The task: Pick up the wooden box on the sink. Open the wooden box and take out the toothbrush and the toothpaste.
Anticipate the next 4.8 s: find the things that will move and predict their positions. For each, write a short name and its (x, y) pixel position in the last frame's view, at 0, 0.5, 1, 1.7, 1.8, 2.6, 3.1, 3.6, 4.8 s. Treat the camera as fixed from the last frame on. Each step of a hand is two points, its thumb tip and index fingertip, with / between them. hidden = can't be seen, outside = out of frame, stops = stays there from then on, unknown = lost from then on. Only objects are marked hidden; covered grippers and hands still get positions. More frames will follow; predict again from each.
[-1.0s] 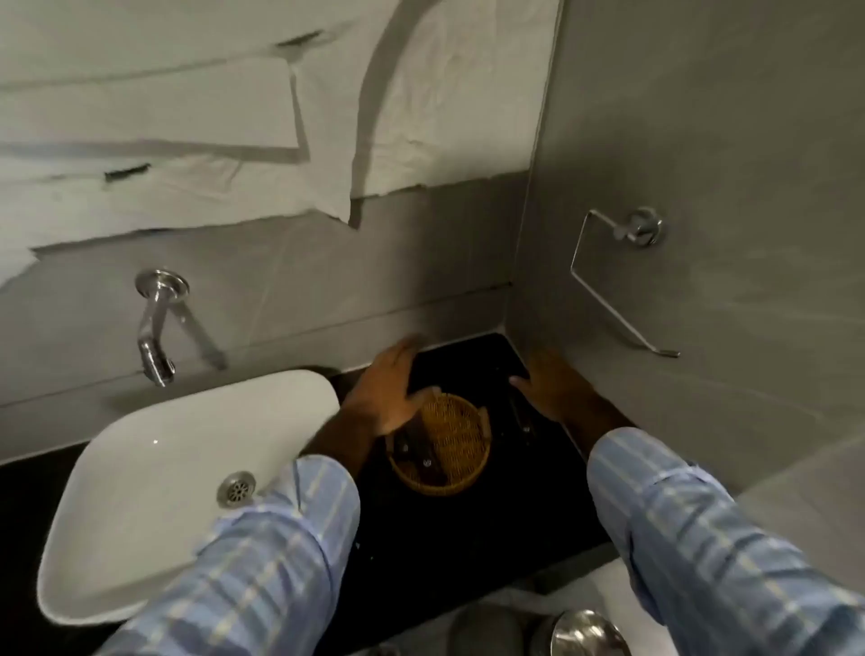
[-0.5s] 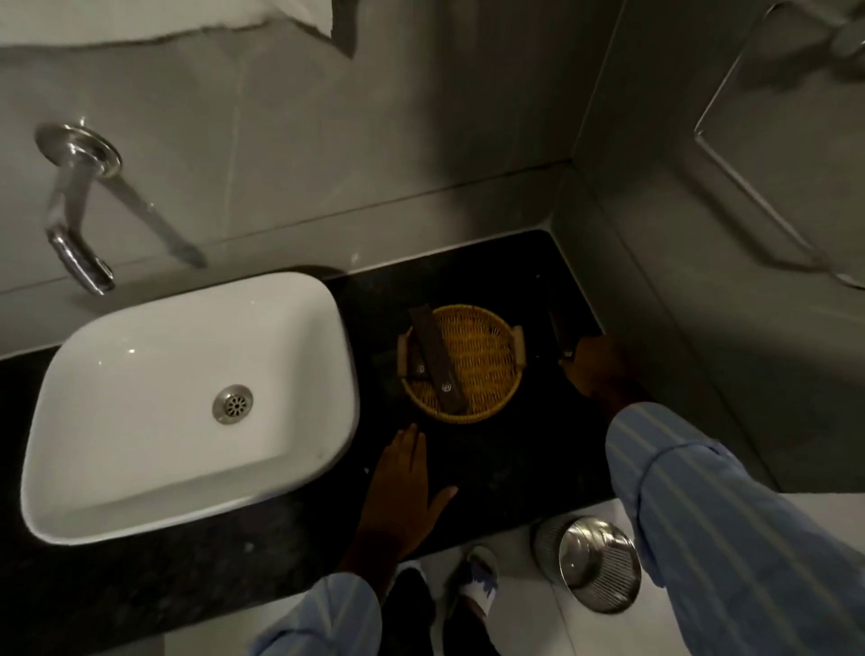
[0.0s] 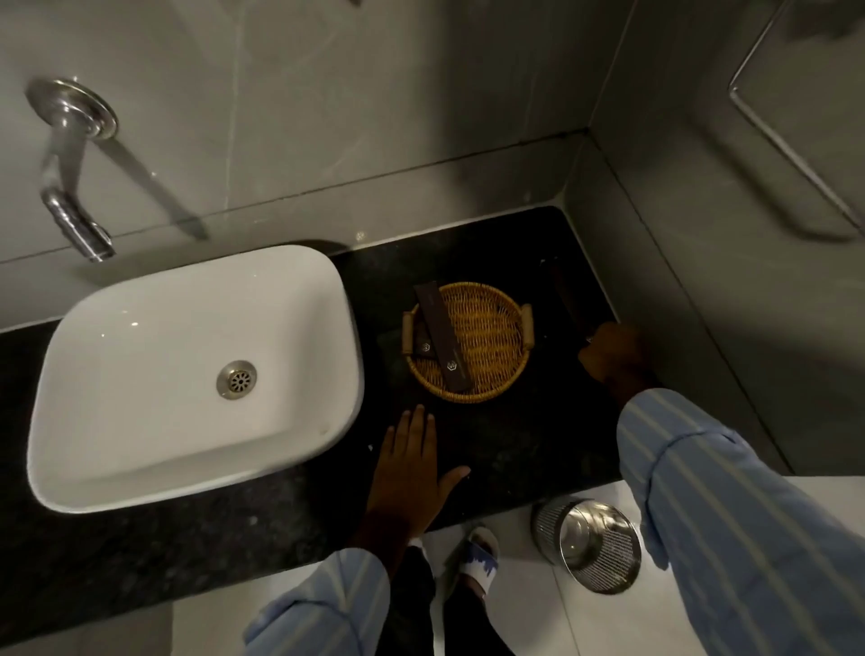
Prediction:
long dark brown box: (568, 303) (533, 235) (521, 93) (530, 50) (531, 57) outside outside outside (601, 312)
small red and blue toothpaste tube: hidden hidden hidden hidden hidden hidden (455, 86) (497, 69) (558, 395)
left hand: (466, 463)/(427, 417) (462, 286)/(423, 238) outside outside outside (387, 34)/(409, 30) (449, 23)/(471, 39) (498, 67)/(499, 74) (552, 396)/(561, 402)
right hand: (589, 353)/(601, 349) (585, 294)/(597, 287) (617, 177)/(631, 141) (649, 124)/(652, 70) (636, 133)/(658, 75) outside outside outside (647, 383)/(642, 395)

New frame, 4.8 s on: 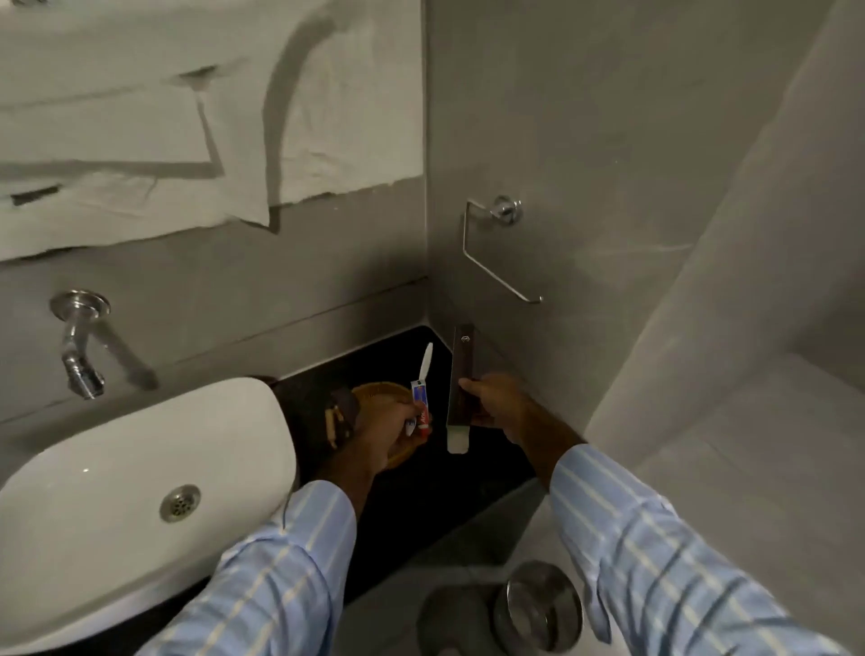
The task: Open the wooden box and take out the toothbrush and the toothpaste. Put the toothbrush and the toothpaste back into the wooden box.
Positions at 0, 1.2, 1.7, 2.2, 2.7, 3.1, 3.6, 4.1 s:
long dark brown box: (461, 377) (553, 622) (528, 605) (528, 605) (528, 605) hidden hidden hidden
white toothbrush: (422, 381) (543, 553) (516, 527) (471, 473) (406, 399) (394, 391) stops
small red and blue toothpaste tube: (422, 407) (531, 578) (503, 539) (447, 464) (368, 393) (364, 388) (376, 398) (375, 397)
left hand: (419, 409)/(424, 411) (530, 578)/(532, 570) (506, 535)/(502, 534) (441, 455)/(445, 457) (365, 393)/(362, 381) (363, 381)/(359, 372) (373, 385)/(370, 384) (373, 381)/(369, 377)
right hand: (461, 384)/(460, 391) (586, 604)/(575, 604) (537, 512)/(532, 506) (462, 466)/(461, 464) (407, 397)/(407, 393) (394, 384)/(396, 388) (401, 385)/(404, 390) (397, 381)/(405, 387)

